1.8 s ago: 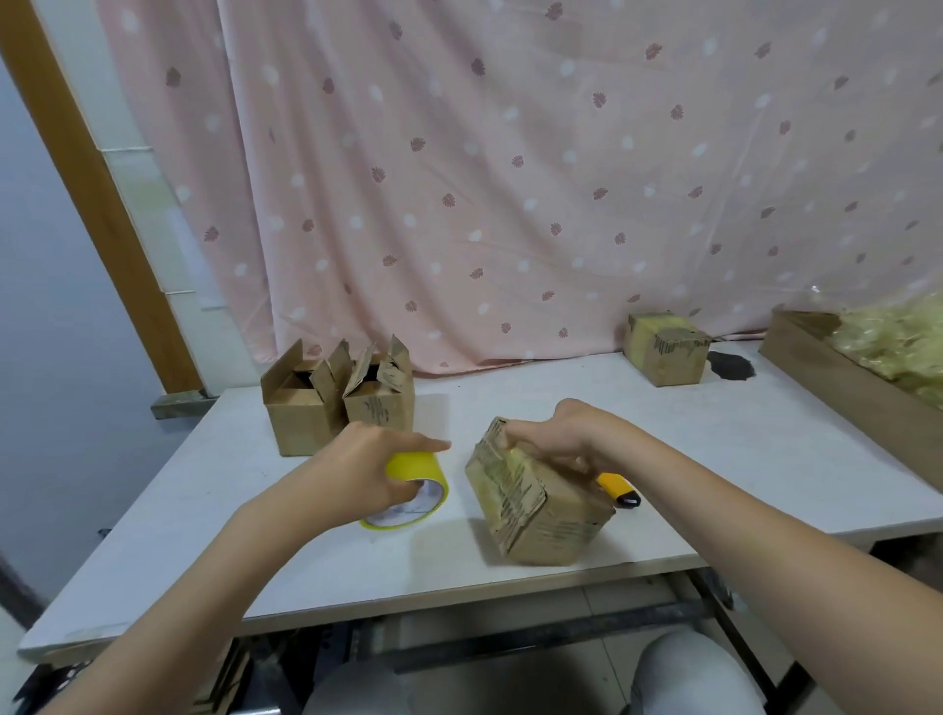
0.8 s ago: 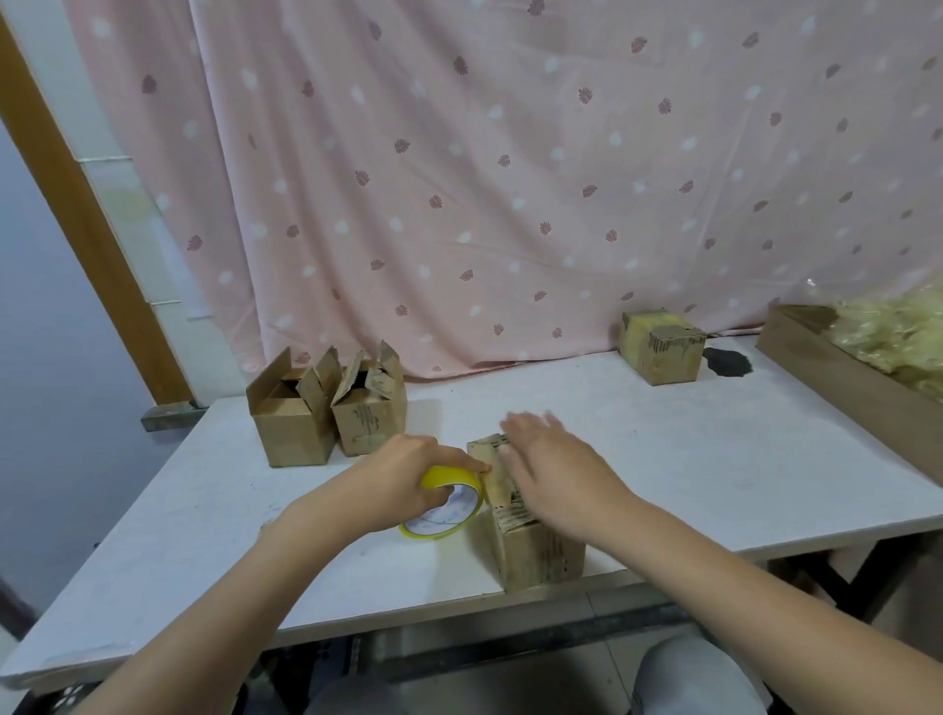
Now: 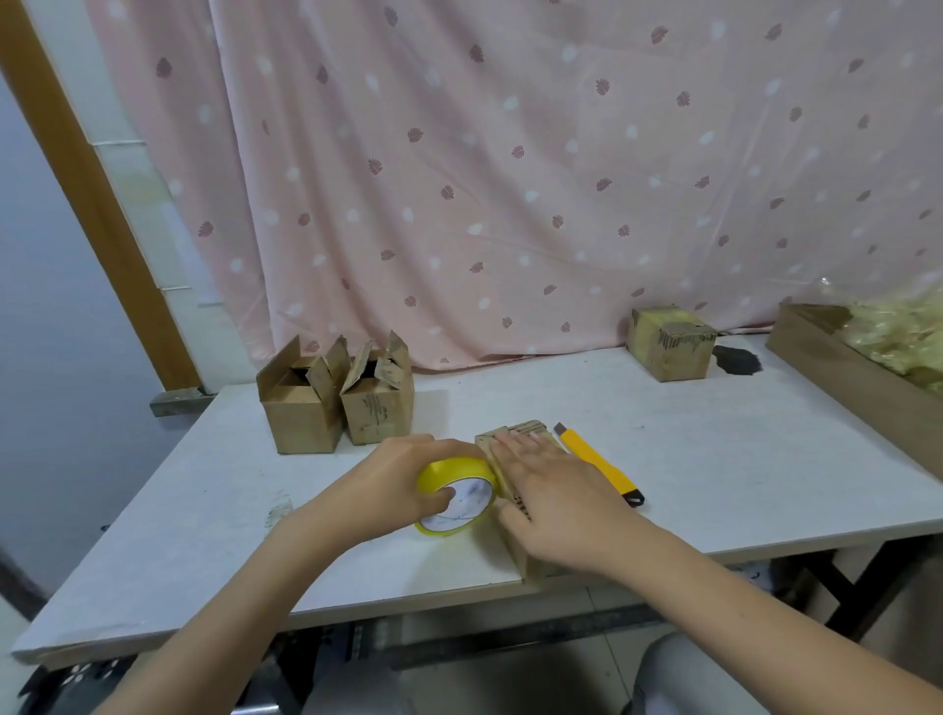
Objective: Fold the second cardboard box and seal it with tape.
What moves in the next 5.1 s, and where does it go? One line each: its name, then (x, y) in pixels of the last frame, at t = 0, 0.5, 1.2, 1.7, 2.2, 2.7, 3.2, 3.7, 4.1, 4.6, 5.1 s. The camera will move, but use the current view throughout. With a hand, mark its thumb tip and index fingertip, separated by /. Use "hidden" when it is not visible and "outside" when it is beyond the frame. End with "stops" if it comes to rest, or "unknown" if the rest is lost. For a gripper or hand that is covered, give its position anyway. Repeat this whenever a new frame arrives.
small brown cardboard box: (525, 498) (518, 501) (534, 509) (536, 502) (527, 502) (534, 499) (531, 503) (540, 514) (547, 513) (540, 514) (531, 508)
yellow tape roll: (454, 494) (415, 504) (442, 525) (441, 513) (416, 498) (425, 509) (449, 510) (456, 511) (457, 507) (432, 512) (436, 503)
left hand: (451, 486)/(484, 446) (419, 483)/(459, 457) (457, 489)/(491, 459) (439, 514)/(461, 464) (414, 482)/(458, 455) (421, 490)/(473, 467) (454, 484)/(495, 458) (455, 496)/(494, 469) (468, 501)/(464, 454) (447, 501)/(450, 466) (424, 497)/(453, 456)
right hand: (497, 489)/(485, 428) (501, 483)/(487, 426) (493, 439)/(539, 419) (488, 448)/(526, 441) (508, 438)/(546, 453) (525, 432)/(549, 455) (490, 496)/(487, 456) (517, 465)/(544, 465) (496, 465)/(532, 473) (524, 454)/(503, 456) (482, 457)/(526, 446)

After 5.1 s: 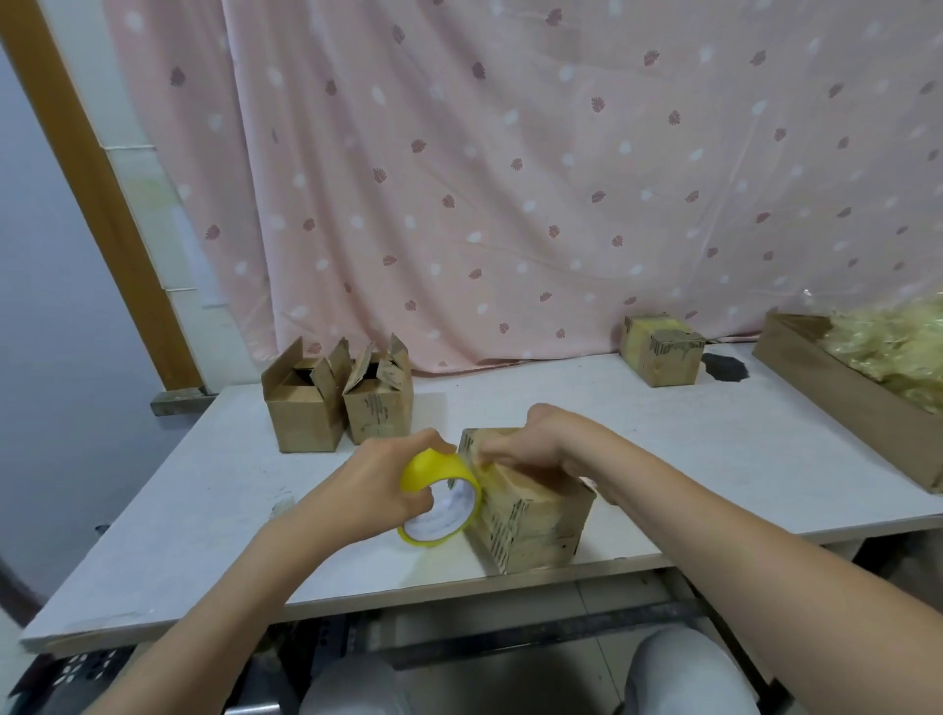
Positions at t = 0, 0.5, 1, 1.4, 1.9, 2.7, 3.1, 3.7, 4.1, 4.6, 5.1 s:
small brown cardboard box: (528, 503) (525, 496) (522, 495) (540, 499) (537, 501) (527, 489) (526, 482) (525, 484) (519, 489) (520, 490) (528, 498)
yellow tape roll: (438, 497) (404, 489) (420, 508) (462, 500) (464, 499) (454, 484) (455, 479) (452, 476) (444, 487) (426, 496) (440, 507)
left hand: (425, 492)/(454, 453) (390, 468)/(449, 436) (405, 489)/(465, 452) (448, 488)/(505, 448) (450, 481)/(507, 447) (454, 468)/(482, 438) (461, 465)/(489, 446) (457, 461)/(487, 437) (436, 463)/(480, 441) (424, 471)/(472, 444) (449, 481)/(486, 444)
right hand: (482, 453)/(523, 445) (493, 435)/(532, 447) (505, 439)/(529, 463) (547, 443)/(545, 454) (536, 462)/(538, 433) (491, 481)/(496, 421) (497, 467)/(496, 430) (497, 477)/(493, 428) (494, 480)/(490, 428) (496, 477)/(491, 427) (476, 460)/(507, 459)

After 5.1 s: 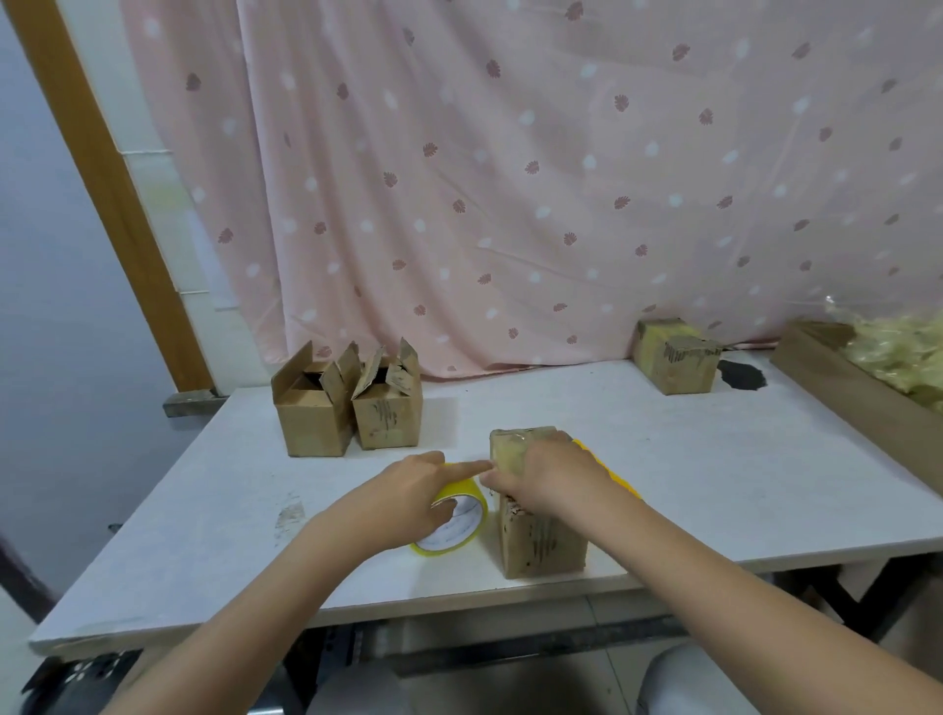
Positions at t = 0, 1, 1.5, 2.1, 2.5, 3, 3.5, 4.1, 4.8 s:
small brown cardboard box: (538, 509) (521, 492) (519, 501) (530, 514) (528, 512) (525, 506) (526, 503) (524, 507) (546, 512)
yellow tape roll: (448, 516) (413, 490) (398, 518) (437, 523) (435, 525) (435, 517) (441, 482) (414, 497) (463, 523)
left hand: (457, 489)/(495, 452) (410, 469)/(449, 443) (403, 480)/(450, 463) (453, 496)/(482, 465) (447, 500)/(473, 459) (439, 508)/(449, 460) (442, 462)/(480, 430) (414, 481)/(458, 458) (468, 501)/(507, 471)
right hand: (485, 469)/(516, 468) (499, 439)/(536, 447) (520, 453)/(545, 463) (481, 464)/(512, 464) (452, 454)/(508, 434) (468, 471)/(515, 435) (499, 461)/(529, 464) (515, 463)/(542, 479) (553, 465)/(557, 478)

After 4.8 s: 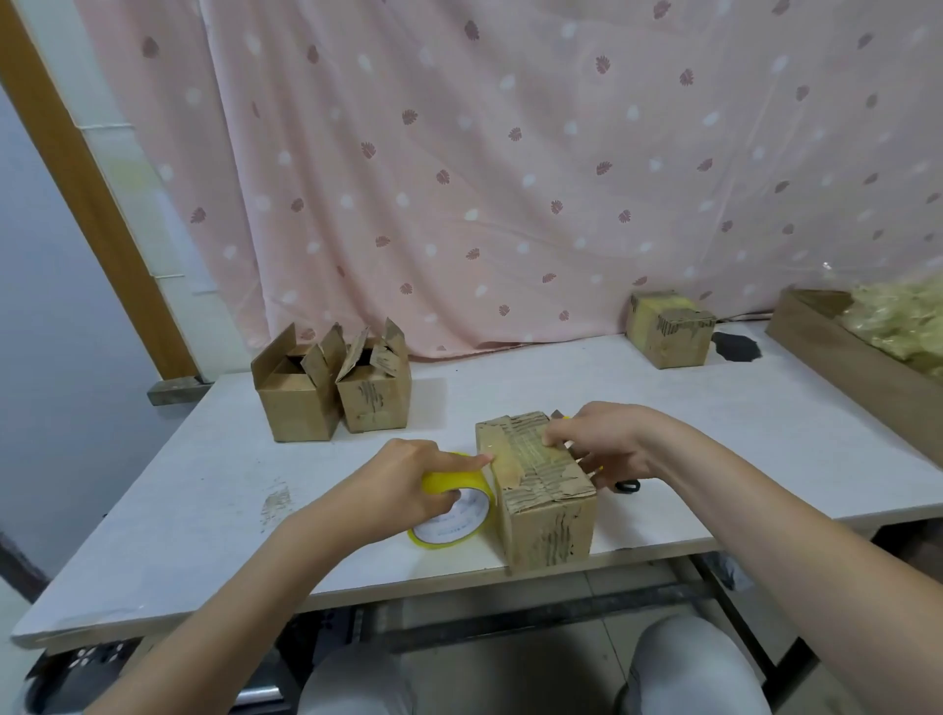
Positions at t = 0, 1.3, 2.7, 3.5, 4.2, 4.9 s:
small brown cardboard box: (536, 491) (545, 470) (513, 495) (522, 489) (524, 485) (535, 488)
yellow tape roll: (451, 504) (379, 495) (421, 516) (426, 477) (420, 492) (456, 495)
left hand: (456, 482)/(495, 451) (400, 469)/(427, 446) (447, 495)/(474, 460) (435, 463)/(469, 423) (426, 467)/(467, 445) (464, 465)/(504, 445)
right hand: (543, 443)/(548, 456) (525, 420)/(560, 430) (456, 469)/(515, 447) (490, 450)/(528, 459) (525, 444)/(545, 477) (508, 488)/(507, 436)

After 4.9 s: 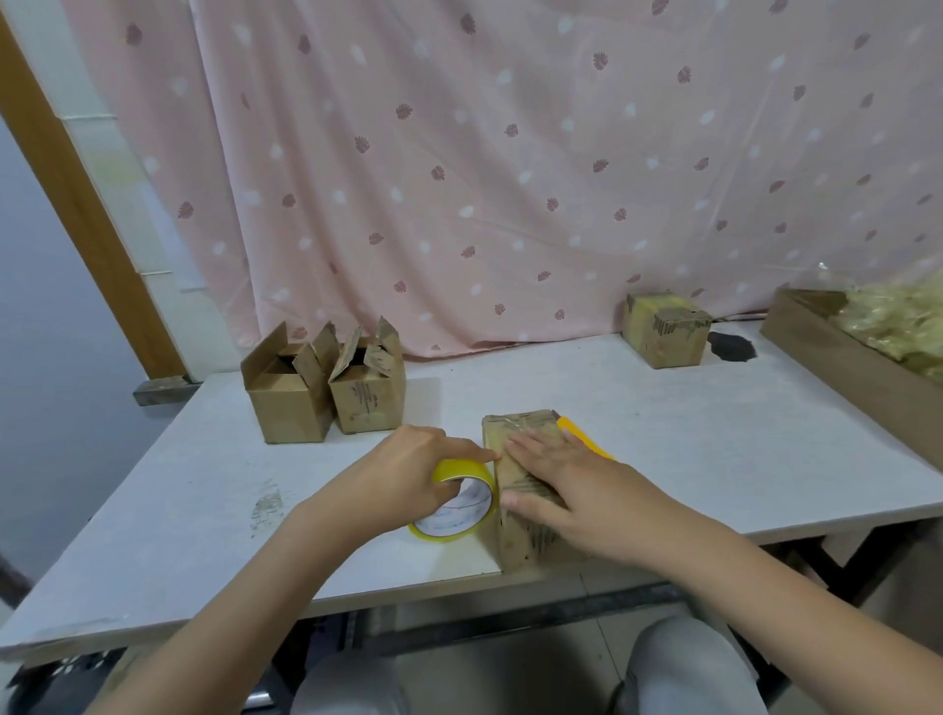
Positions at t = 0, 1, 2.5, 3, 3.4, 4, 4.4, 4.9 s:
small brown cardboard box: (533, 491) (529, 475) (510, 487) stops
yellow tape roll: (452, 498) (428, 501) stops
yellow utility knife: (584, 439) (584, 439) (516, 435) (487, 442) (481, 449) (497, 455) (566, 389) (604, 468)
left hand: (460, 467)/(502, 447) (437, 470)/(479, 436) (460, 440)/(461, 460) (458, 442)/(455, 454) (458, 442)/(459, 456) (457, 444)/(462, 457) (454, 442)/(459, 458) (452, 442)/(454, 457)
right hand: (506, 492)/(504, 438) (516, 464)/(509, 431) (509, 418)/(496, 426) (490, 420)/(490, 438) (492, 425)/(493, 442) (506, 444)/(509, 459) (552, 359)/(527, 356) (591, 450)/(608, 447)

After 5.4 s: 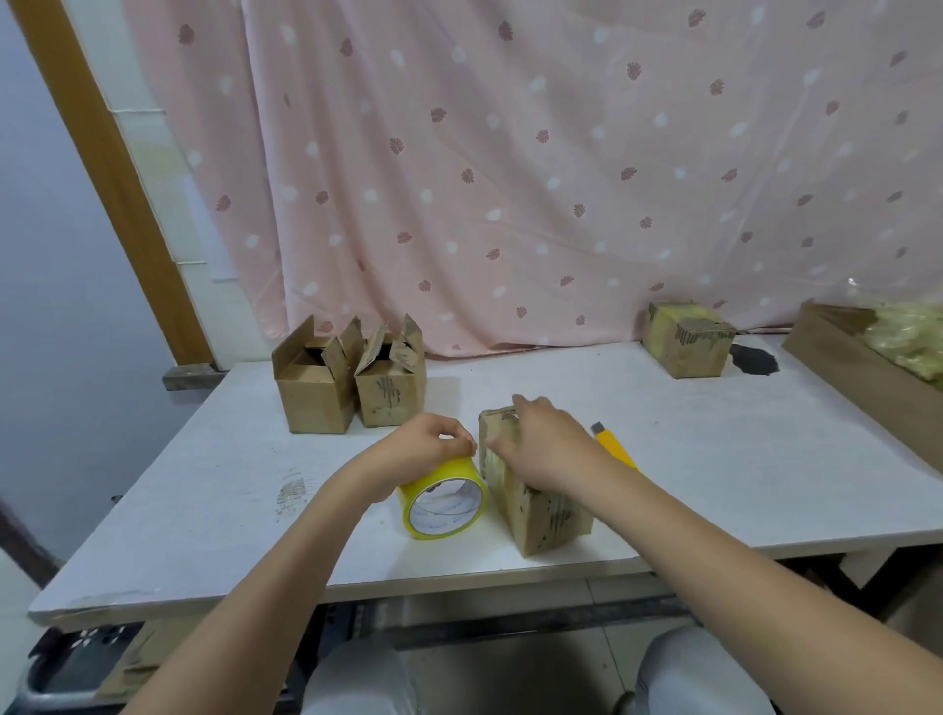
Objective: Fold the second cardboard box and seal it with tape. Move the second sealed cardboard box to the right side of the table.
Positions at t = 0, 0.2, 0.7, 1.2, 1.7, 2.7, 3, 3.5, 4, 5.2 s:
yellow tape roll: (442, 497) (425, 499) (416, 500) (436, 492) (415, 485) (392, 484) (397, 479) (370, 461) (373, 463) (371, 471)
left hand: (475, 440)/(474, 456) (456, 440)/(455, 455) (443, 432)/(442, 450) (446, 418)/(448, 432) (438, 451)/(438, 429) (386, 439)/(399, 448) (385, 451)/(396, 435) (384, 477)/(409, 433) (413, 493)/(416, 440) (518, 434)/(509, 462)
right hand: (488, 433)/(515, 402) (495, 438)/(520, 403) (503, 460)/(521, 405) (446, 432)/(460, 456) (458, 440)/(449, 450) (399, 477)/(403, 464) (403, 475)/(406, 456) (457, 422)/(445, 411) (507, 416)/(501, 399) (542, 451)/(552, 467)

